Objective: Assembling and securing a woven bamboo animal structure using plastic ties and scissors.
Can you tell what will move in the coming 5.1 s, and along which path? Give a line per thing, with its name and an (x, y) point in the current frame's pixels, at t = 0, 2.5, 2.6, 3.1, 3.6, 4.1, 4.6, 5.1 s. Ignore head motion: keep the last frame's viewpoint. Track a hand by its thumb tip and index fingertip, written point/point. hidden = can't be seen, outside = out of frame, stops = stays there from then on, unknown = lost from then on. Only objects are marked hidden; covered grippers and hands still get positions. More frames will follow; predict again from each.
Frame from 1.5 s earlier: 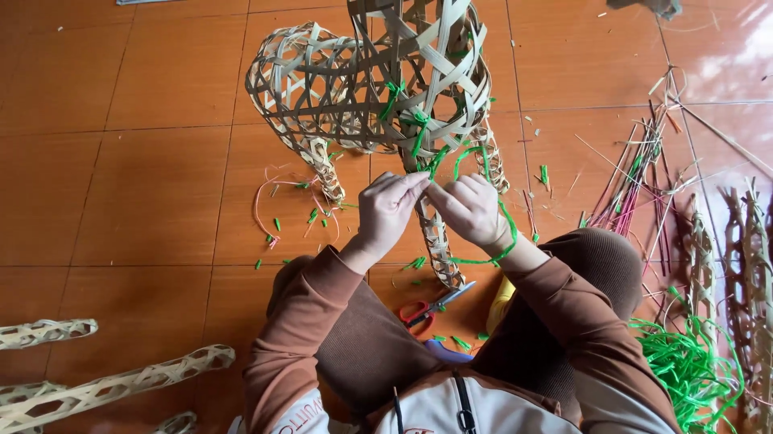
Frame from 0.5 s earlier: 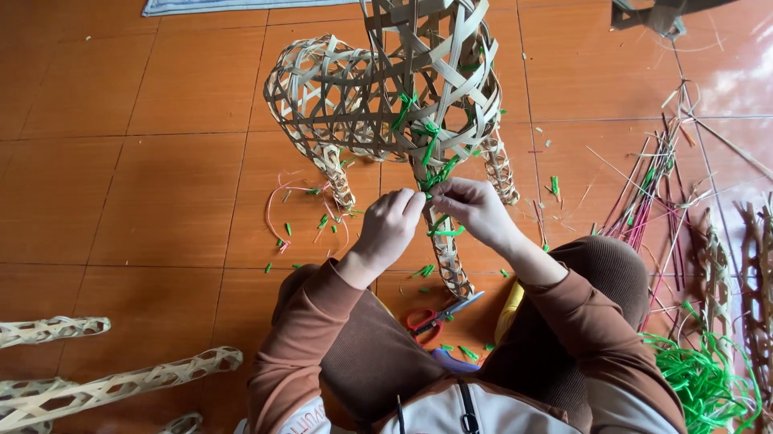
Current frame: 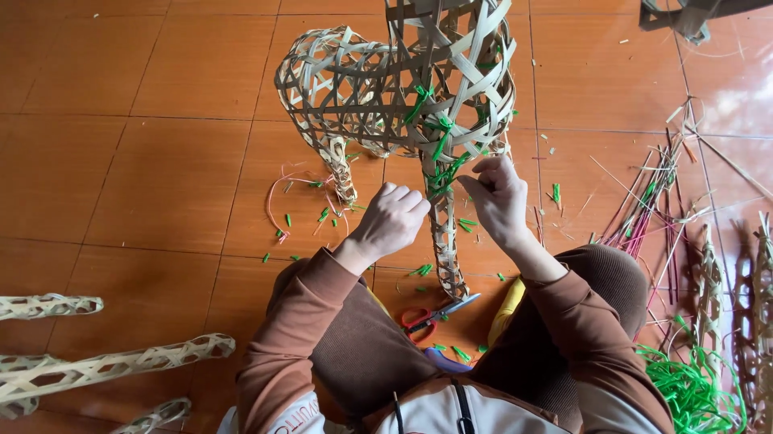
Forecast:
red-handled scissors: (435, 316) (435, 316) (437, 309) (472, 270) (468, 263) (478, 241) (438, 220) (402, 193)
green plastic tie: (444, 181) (381, 258) (373, 261) (362, 258) (365, 262) (367, 256) stops
left hand: (422, 200)/(420, 214) (398, 169)/(397, 185) (398, 171)/(395, 184) (383, 182)/(381, 183) (378, 186)/(375, 188) (388, 187)/(389, 193) (384, 187)/(390, 197) (380, 187)/(387, 198)

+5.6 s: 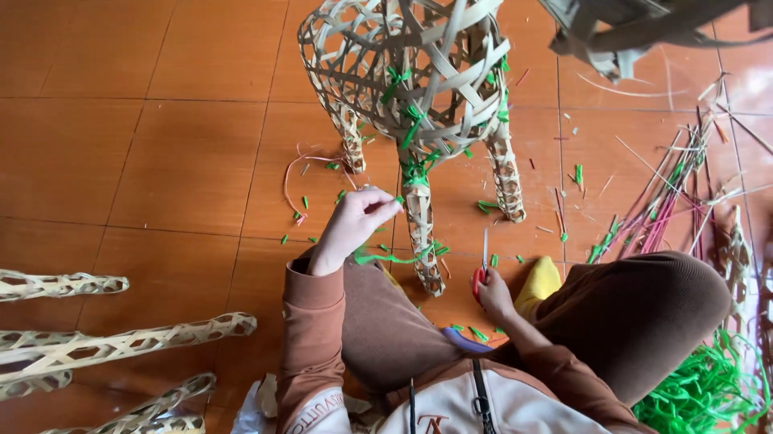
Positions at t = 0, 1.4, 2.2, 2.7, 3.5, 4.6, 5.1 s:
woven bamboo animal frame: (425, 70) (436, 55) (434, 61) (428, 54) stops
red-handled scissors: (483, 269) (501, 295) stops
green plastic tie: (380, 257) (347, 196) (415, 191) (466, 186) (479, 149) (476, 140) (473, 138)
left hand: (398, 207)/(398, 213) (384, 173)/(370, 136) (375, 173)/(358, 150) (463, 179)/(461, 178) (462, 130)/(462, 134) (455, 120)/(453, 115) (463, 127)/(457, 121)
right hand: (470, 277)/(480, 275) (474, 182)/(495, 158) (480, 181)/(496, 143) (467, 201)/(474, 194) (487, 163)/(492, 173) (475, 155)/(480, 155) (470, 153)/(473, 152)

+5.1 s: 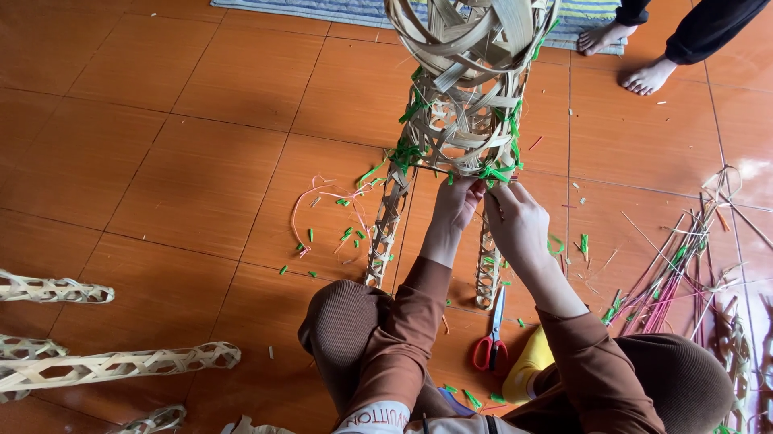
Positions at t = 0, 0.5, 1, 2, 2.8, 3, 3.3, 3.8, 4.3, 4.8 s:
green plastic tie: (489, 184) (488, 183) (489, 184) (496, 223) (500, 222) (501, 222) (498, 224) (498, 224) (496, 222) (496, 212)
right hand: (487, 194)/(491, 194) (489, 194)/(490, 191) (494, 192)/(496, 193) (497, 175)/(486, 164) (483, 176)/(483, 180) (484, 177)/(485, 182) (482, 173)/(484, 182) (480, 174)/(480, 180) (485, 177)/(482, 184) (499, 199)/(506, 195)

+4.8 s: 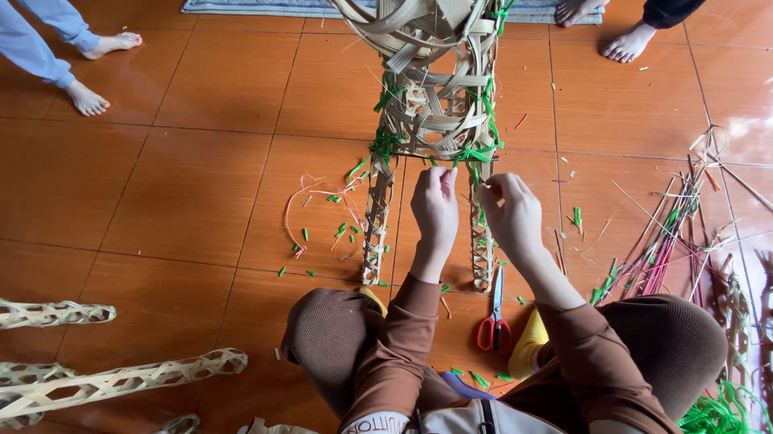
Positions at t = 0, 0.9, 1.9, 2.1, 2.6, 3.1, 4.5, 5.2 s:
green plastic tie: (478, 199) (481, 181) (435, 226) (478, 233) (467, 242) (465, 256) (479, 251) (537, 124)
left hand: (454, 169)/(450, 173) (482, 186)/(473, 190) (471, 188)/(474, 185) (468, 188)/(467, 194) (467, 190)/(472, 184) (467, 185)/(467, 186) (469, 196)/(475, 197) (478, 189)/(484, 184)
right hand: (479, 186)/(487, 181) (473, 189)/(479, 194) (483, 186)/(483, 187) (478, 186)/(479, 191) (487, 187)/(473, 179) (485, 182)/(489, 185) (499, 185)/(488, 192) (487, 205)/(481, 204)

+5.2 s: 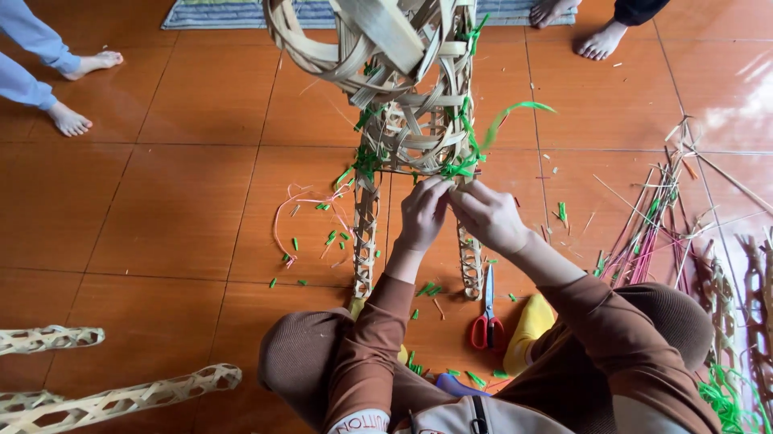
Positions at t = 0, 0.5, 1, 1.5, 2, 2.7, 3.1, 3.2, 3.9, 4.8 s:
green plastic tie: (498, 121) (492, 129) (485, 133) (482, 140) (474, 166) (481, 157) (474, 183) (457, 199) (437, 178) (434, 179)
left hand: (448, 186)/(453, 181) (440, 176)/(443, 172) (440, 185)/(427, 176) (435, 181)/(425, 178) (443, 188)/(435, 185) (444, 190)/(444, 198) (441, 190)/(444, 197) (437, 188)/(442, 190) (439, 184)/(436, 186) (435, 185)/(432, 190)
right hand: (456, 202)/(450, 201) (452, 186)/(453, 186) (445, 186)/(455, 191) (451, 185)/(444, 182) (441, 187)/(438, 181) (455, 181)/(457, 185) (465, 192)/(470, 191) (461, 214)/(467, 211) (456, 324)/(462, 327) (479, 311)/(487, 312)

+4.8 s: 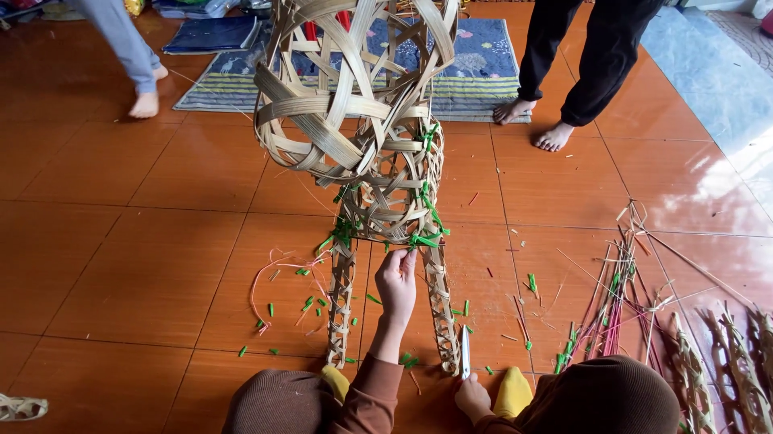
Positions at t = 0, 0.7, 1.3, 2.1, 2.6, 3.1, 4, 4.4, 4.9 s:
woven bamboo animal frame: (386, 172) (386, 172) (386, 172) (386, 172) (386, 172) (386, 172) (400, 198) (399, 200) (393, 196)
red-handled scissors: (466, 371) (476, 353) (486, 305) (450, 264) (441, 264) (480, 320) (492, 339) stops
green plastic tie: (413, 246) (412, 243) (423, 247) (418, 305) (419, 299) (404, 325) (448, 399) stops
left hand: (414, 251)/(411, 256) (413, 250)/(412, 256) (417, 252)/(421, 256) (417, 257)/(422, 257) (417, 258)/(421, 259) (405, 282)/(403, 283) (352, 261)/(344, 240) (351, 250)/(348, 240) (350, 245)/(345, 237)
right hand: (461, 381)/(469, 382) (474, 346)/(470, 359) (483, 318)/(477, 298) (461, 288)/(470, 271) (440, 287)/(452, 274) (473, 318)/(481, 322) (457, 270)/(445, 258) (449, 264)/(444, 262) (447, 273)/(439, 267)

